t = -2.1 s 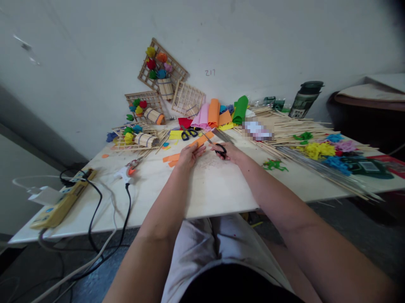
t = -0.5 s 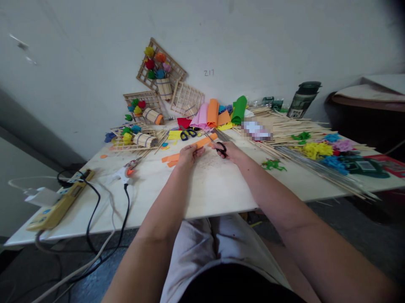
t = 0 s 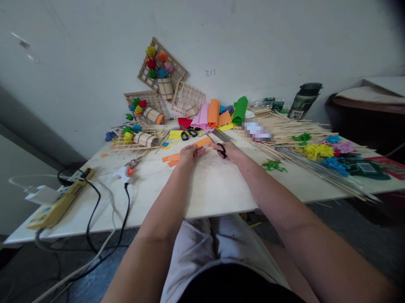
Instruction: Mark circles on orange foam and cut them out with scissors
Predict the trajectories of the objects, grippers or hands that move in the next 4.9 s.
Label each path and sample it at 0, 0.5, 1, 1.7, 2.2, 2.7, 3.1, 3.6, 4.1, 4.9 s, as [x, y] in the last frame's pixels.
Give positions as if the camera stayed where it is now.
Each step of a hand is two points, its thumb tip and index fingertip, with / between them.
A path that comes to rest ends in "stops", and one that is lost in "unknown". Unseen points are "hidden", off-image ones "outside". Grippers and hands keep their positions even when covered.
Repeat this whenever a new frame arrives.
left hand: [198, 146]/[198, 144] [193, 143]/[193, 141] [194, 143]/[194, 141] [198, 145]/[199, 144] [198, 145]/[199, 143] [198, 145]/[199, 144] [200, 147]/[201, 145] [203, 147]/[202, 146] [200, 145]/[200, 145] [192, 151]/[189, 148]

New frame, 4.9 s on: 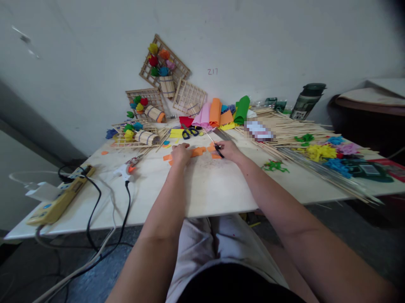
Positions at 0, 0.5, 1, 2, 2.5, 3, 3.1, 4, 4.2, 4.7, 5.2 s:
black-handled scissors: [218, 146] [218, 146] [216, 145] [215, 147] [215, 147] [215, 146] [216, 145] [225, 139] [224, 140] [224, 139] [222, 142]
orange foam strip: [197, 151] [197, 152] [195, 152] [195, 153] [193, 152] [193, 145] [190, 139] [211, 147] [214, 146] [212, 146] [205, 144]
left hand: [193, 150]/[190, 147] [194, 154]/[192, 152] [192, 149]/[193, 149] [195, 150]/[193, 151] [193, 147]/[192, 148] [189, 142]/[190, 144] [188, 139]/[188, 141] [216, 148]/[214, 145] [213, 146]/[212, 145] [212, 147]/[207, 151] [204, 145]/[202, 149]

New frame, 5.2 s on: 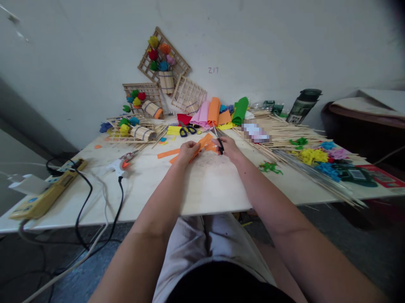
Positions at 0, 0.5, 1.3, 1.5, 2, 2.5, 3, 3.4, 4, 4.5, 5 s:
left hand: [201, 144]/[198, 148] [197, 140]/[194, 145] [202, 141]/[198, 146] [202, 141]/[198, 146] [202, 141]/[198, 146] [199, 141]/[195, 143] [198, 140]/[193, 145] [198, 141]/[194, 146] [200, 142]/[197, 146] [197, 143]/[195, 145] [193, 141]/[192, 141]
right hand: [211, 139]/[214, 143] [212, 147]/[218, 151] [208, 148]/[212, 151] [208, 148]/[211, 151] [209, 148]/[212, 151] [210, 146]/[213, 149] [210, 144]/[211, 148] [211, 143]/[212, 147] stops

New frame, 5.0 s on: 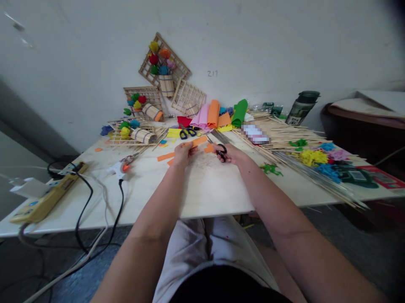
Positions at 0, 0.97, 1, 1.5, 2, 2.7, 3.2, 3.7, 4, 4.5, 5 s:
right hand: [211, 145]/[215, 151] [205, 149]/[207, 154] [205, 149]/[207, 154] [205, 148]/[207, 154] [206, 148]/[207, 153] [207, 147]/[209, 152] [208, 145]/[211, 150] [209, 145]/[213, 151] [209, 147]/[214, 152] [210, 143]/[210, 151] [205, 149]/[206, 154]

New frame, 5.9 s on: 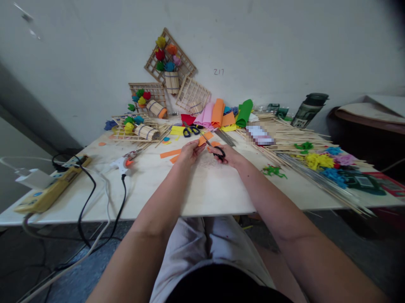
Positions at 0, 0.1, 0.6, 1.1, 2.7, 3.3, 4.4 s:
orange foam strip: [174, 159] [174, 159] [174, 159] [174, 159] [186, 144] [193, 145] [197, 148]
left hand: [198, 142]/[197, 141] [198, 142]/[197, 141] [198, 142]/[197, 141] [201, 142]/[201, 142] [187, 146]/[184, 147] [195, 141]/[192, 145] [202, 146]/[198, 148]

